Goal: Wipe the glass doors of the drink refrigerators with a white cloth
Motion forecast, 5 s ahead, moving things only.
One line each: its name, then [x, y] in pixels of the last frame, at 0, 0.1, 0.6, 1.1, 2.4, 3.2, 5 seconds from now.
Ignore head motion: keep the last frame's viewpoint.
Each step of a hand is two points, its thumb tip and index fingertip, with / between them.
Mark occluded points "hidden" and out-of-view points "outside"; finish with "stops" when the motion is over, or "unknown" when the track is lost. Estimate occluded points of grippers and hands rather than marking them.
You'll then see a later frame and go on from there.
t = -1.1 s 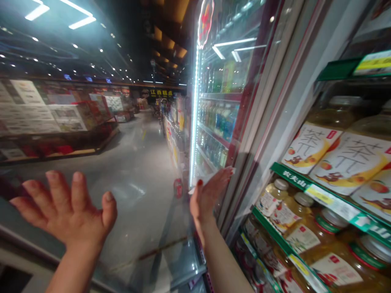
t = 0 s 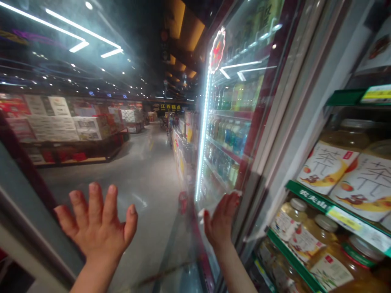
white cloth: [218, 207] [238, 186] [192, 183] [171, 183] [124, 212] [207, 179] [191, 239]
left hand: [135, 206]/[115, 190] [135, 206]/[113, 191] [136, 203]/[117, 189] [132, 217]/[107, 210] [128, 234]/[99, 226] [138, 211]/[112, 203] [138, 217]/[110, 205]
right hand: [206, 206]/[225, 193] [212, 194]/[238, 183] [185, 194]/[200, 172] [174, 194]/[169, 171] [130, 221]/[106, 215] [200, 188]/[209, 168] [182, 236]/[188, 221]

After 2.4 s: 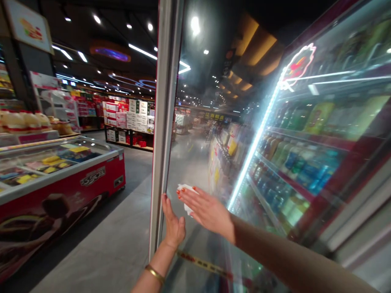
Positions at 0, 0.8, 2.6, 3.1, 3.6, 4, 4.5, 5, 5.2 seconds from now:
white cloth: [186, 199] [275, 203] [228, 257] [288, 241] [322, 179] [317, 157] [242, 142] [192, 143] [185, 178]
left hand: [182, 218]/[168, 201] [193, 203]/[182, 188] [193, 208]/[182, 189] [193, 207]/[183, 190] [189, 205]/[185, 193] [190, 205]/[187, 193] [190, 204]/[186, 193] [188, 207]/[175, 193] [186, 207]/[174, 186]
right hand: [189, 208]/[176, 195] [262, 208]/[283, 192] [219, 247]/[227, 236] [263, 230]/[289, 226] [283, 191]/[291, 170] [275, 171]/[315, 149] [231, 160]/[236, 134] [193, 162]/[188, 140] [183, 197]/[174, 180]

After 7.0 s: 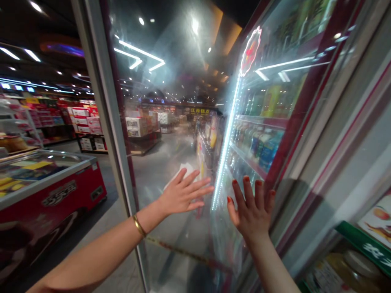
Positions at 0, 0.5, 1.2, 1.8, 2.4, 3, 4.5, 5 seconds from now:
white cloth: [182, 179] [182, 184] [166, 148] [195, 175] [194, 168] [237, 202] [131, 215] [143, 199]
left hand: [197, 191]/[205, 177] [200, 195]/[207, 182] [185, 161]/[180, 139] [206, 190]/[223, 184] [217, 186]/[235, 176] [244, 222]/[267, 215] [154, 216]/[129, 212] [163, 205]/[147, 189]
right hand: [228, 196]/[234, 182] [228, 195]/[231, 179] [228, 194]/[227, 179] [227, 195]/[235, 178] [231, 208]/[260, 200] [238, 216]/[259, 205] [209, 202]/[211, 183] unknown

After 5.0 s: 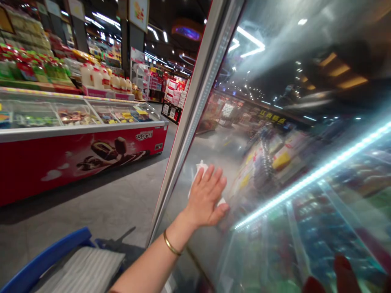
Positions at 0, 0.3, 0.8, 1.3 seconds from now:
white cloth: [203, 183] [192, 197] [216, 219] [222, 236]
left hand: [217, 203]/[212, 177] [211, 220]/[204, 200] [227, 236]/[222, 207] [234, 258]/[231, 226]

